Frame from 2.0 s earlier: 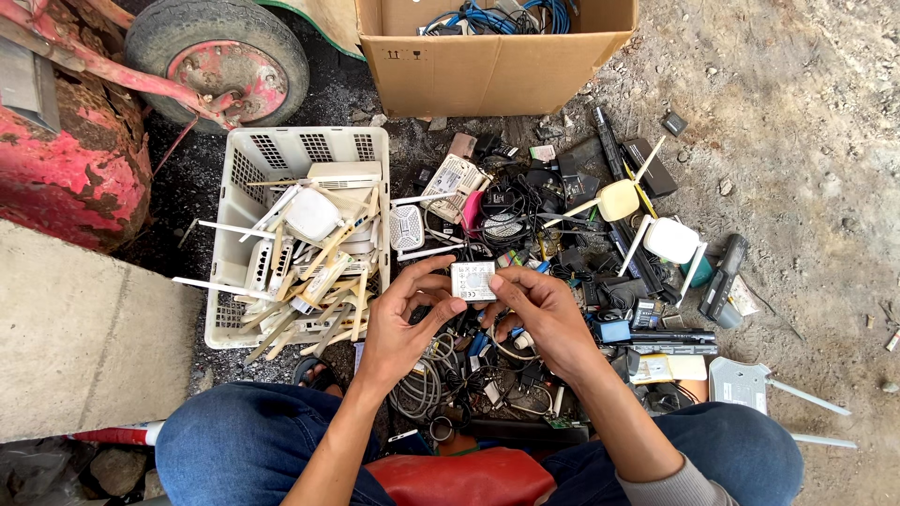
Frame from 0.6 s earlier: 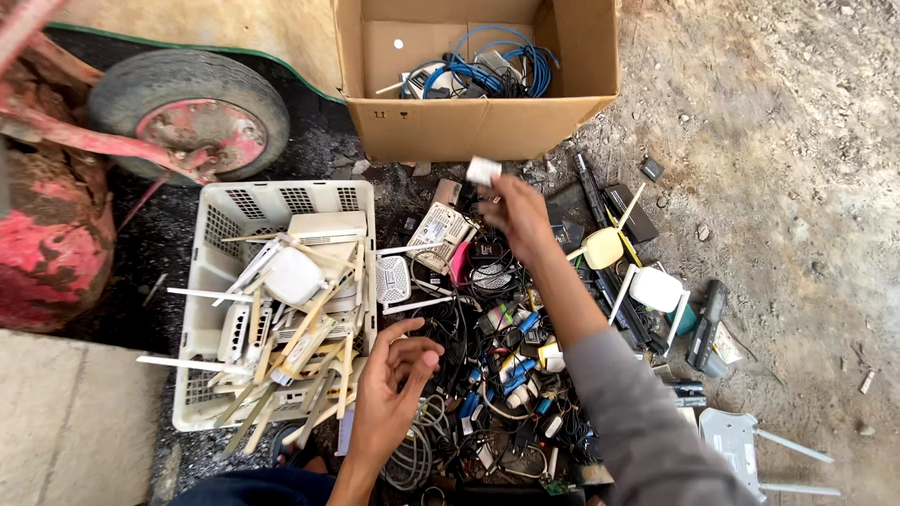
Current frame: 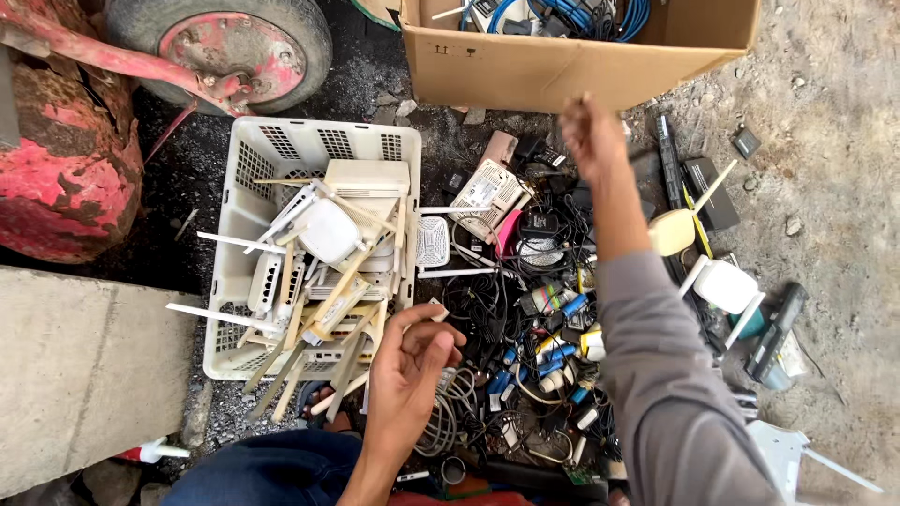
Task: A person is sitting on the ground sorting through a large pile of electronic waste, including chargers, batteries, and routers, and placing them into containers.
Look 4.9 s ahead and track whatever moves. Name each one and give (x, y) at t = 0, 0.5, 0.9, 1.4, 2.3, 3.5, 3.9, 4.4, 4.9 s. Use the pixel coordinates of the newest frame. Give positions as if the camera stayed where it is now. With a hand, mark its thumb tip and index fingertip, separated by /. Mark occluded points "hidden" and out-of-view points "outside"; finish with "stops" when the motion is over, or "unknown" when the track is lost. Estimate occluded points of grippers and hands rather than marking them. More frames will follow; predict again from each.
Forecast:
large silver pouch battery with yellow edges: (551, 349) (551, 349) (551, 349) (551, 349) hidden (548, 318) (539, 321) (523, 337) (522, 338)
left hand: (446, 339)/(445, 314) (456, 370)/(453, 345) (471, 398)/(468, 373) (468, 398)/(466, 373) (459, 376)/(457, 350) (508, 403)/(491, 355) (498, 395)/(500, 353) (475, 390)/(487, 360) (474, 388)/(484, 368)
right hand: (582, 97)/(571, 102) (542, 355)/(535, 351) (548, 399)/(543, 394) (554, 360)/(548, 354) (549, 345)/(537, 332) (579, 387)/(577, 360) (647, 402)/(592, 361) (613, 410)/(583, 381) (611, 400)/(585, 388)

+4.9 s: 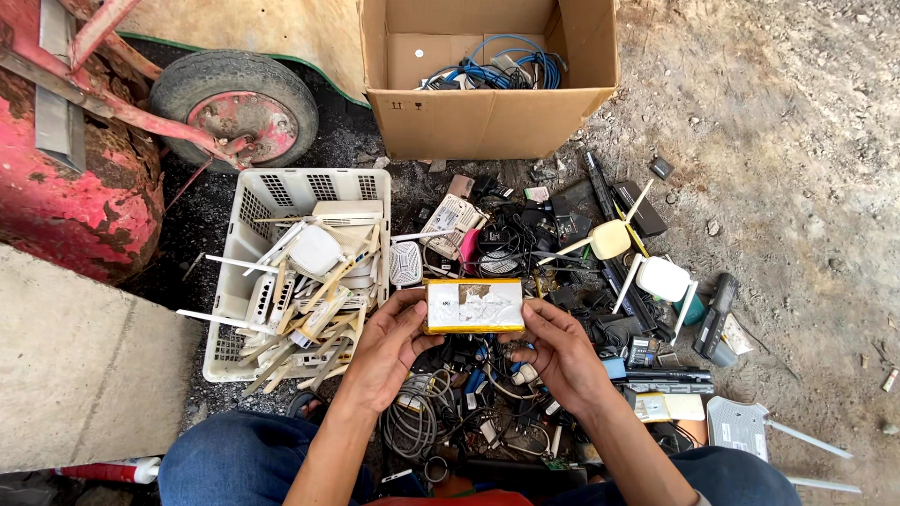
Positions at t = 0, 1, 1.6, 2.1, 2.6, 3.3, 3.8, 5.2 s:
left hand: (420, 306)/(429, 297) (421, 310)/(424, 302) (421, 311)/(422, 301) (421, 310)/(422, 302) (421, 311)/(422, 302) (421, 310)/(422, 300) (422, 310)/(427, 298) (425, 315)/(430, 273)
right hand: (526, 310)/(509, 309) (523, 312)/(507, 305) (524, 313)/(505, 306) (524, 312)/(507, 307) (524, 312)/(507, 309) (523, 311)/(508, 311) (523, 313)/(509, 308) (532, 318)/(516, 281)

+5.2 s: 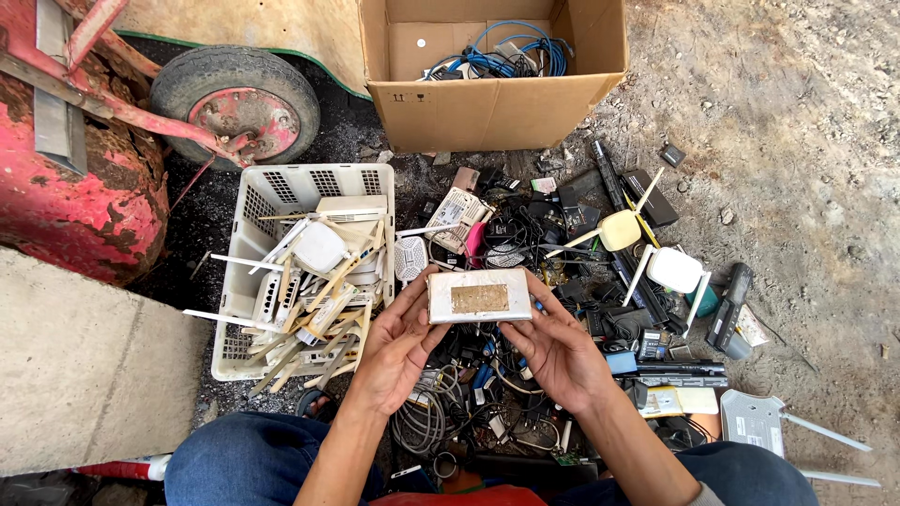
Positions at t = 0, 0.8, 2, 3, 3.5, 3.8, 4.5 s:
large silver pouch battery with yellow edges: (478, 297) (477, 299) (474, 309) (478, 326) (458, 295) (446, 291) (445, 288)
left hand: (427, 314)/(431, 270) (425, 316)/(432, 270) (468, 349)/(447, 277) (491, 360)/(462, 286) (430, 312)/(425, 283) (444, 325)/(442, 309) (417, 301)/(403, 271)
right hand: (537, 315)/(520, 277) (533, 318)/(521, 278) (503, 327)/(494, 297) (478, 347)/(467, 317) (504, 330)/(490, 293) (495, 340)/(474, 298) (503, 319)/(482, 283)

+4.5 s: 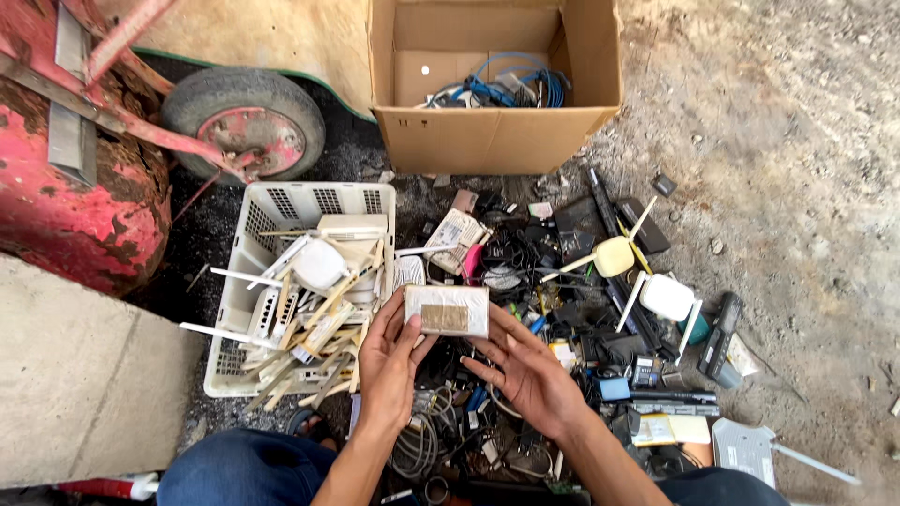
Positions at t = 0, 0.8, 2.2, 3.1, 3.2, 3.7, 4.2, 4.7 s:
large silver pouch battery with yellow edges: (446, 311) (491, 124) hidden hidden hidden hidden hidden hidden
small yellow and silver pouch battery: (562, 353) (562, 353) (562, 353) (562, 353) (562, 353) (548, 342) (526, 327) (492, 303)
left hand: (418, 322)/(404, 292) (407, 304)/(400, 283) (409, 310)/(416, 293) (412, 310)/(417, 293) (413, 309)/(418, 291) (410, 301)/(419, 289) (412, 300)/(423, 289) (443, 314)/(445, 299)
right hand: (502, 343)/(482, 307) (510, 139)/(508, 144) (504, 404)/(507, 382) (562, 365)/(560, 359) (565, 358)/(561, 347) (560, 351)/(550, 336) (562, 335)/(557, 329) (523, 290)/(517, 287)

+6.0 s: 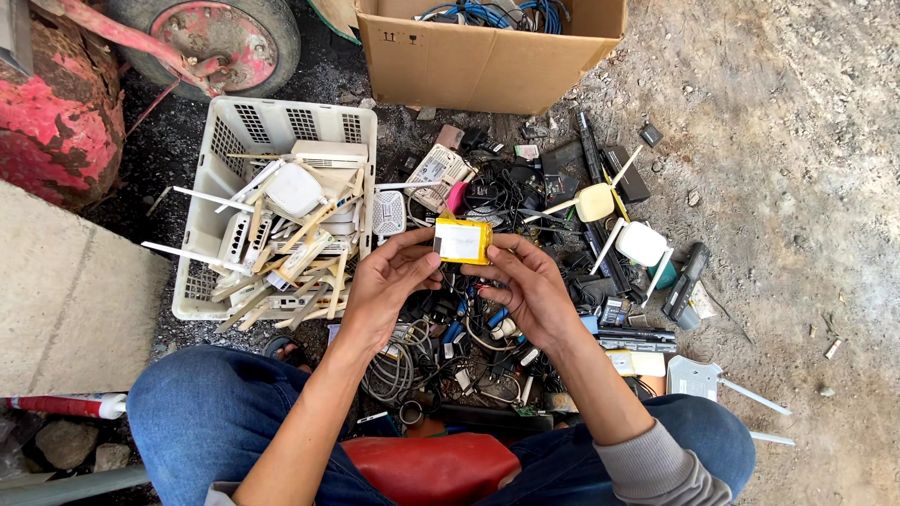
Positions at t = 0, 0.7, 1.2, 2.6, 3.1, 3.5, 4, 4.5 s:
small yellow and silver pouch battery: (461, 240) (464, 240) (461, 249) (456, 225) (497, 26) (497, 30) hidden hidden
left hand: (440, 259)/(435, 231) (437, 259)/(436, 236) (431, 254)/(431, 220) (420, 245)/(421, 215) (408, 228)/(412, 214) (393, 226)/(396, 215) (395, 227)/(399, 212) (395, 226)/(397, 205)
right hand: (492, 250)/(482, 245) (497, 245)/(484, 236) (486, 252)/(488, 224) (487, 231)/(476, 223) (507, 40)/(506, 41) (497, 94)/(490, 93) (510, 291)/(506, 290) (517, 322)/(514, 321)

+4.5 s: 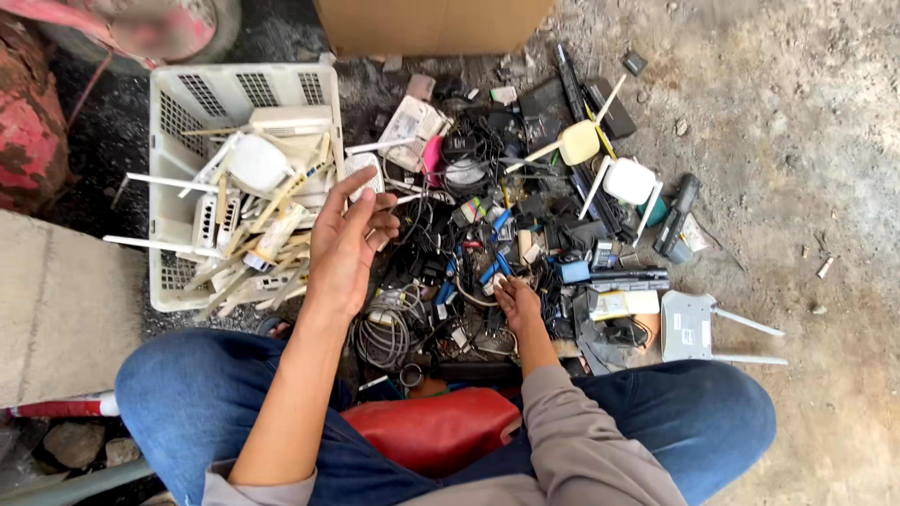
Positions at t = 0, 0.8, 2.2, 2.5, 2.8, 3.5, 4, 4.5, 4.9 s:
small phone battery with black and white label: (529, 246) hidden (470, 202) (481, 214) (471, 208) (466, 210) (466, 210) (468, 211) (469, 219)
left hand: (368, 192)/(369, 169) (363, 192)/(366, 175) (419, 203)/(421, 193) (454, 226)/(456, 204) (451, 220)/(446, 192) (445, 223)/(440, 193) (446, 224)/(441, 193) (441, 218)/(442, 210) (448, 221)/(449, 204)
right hand: (512, 276)/(510, 276) (506, 242)/(514, 239) (491, 198)/(491, 193) (503, 217)/(499, 209) (500, 215)/(490, 205) (495, 219)/(482, 204) (496, 219)/(483, 199) (491, 216)/(472, 206) (491, 215)/(483, 220)

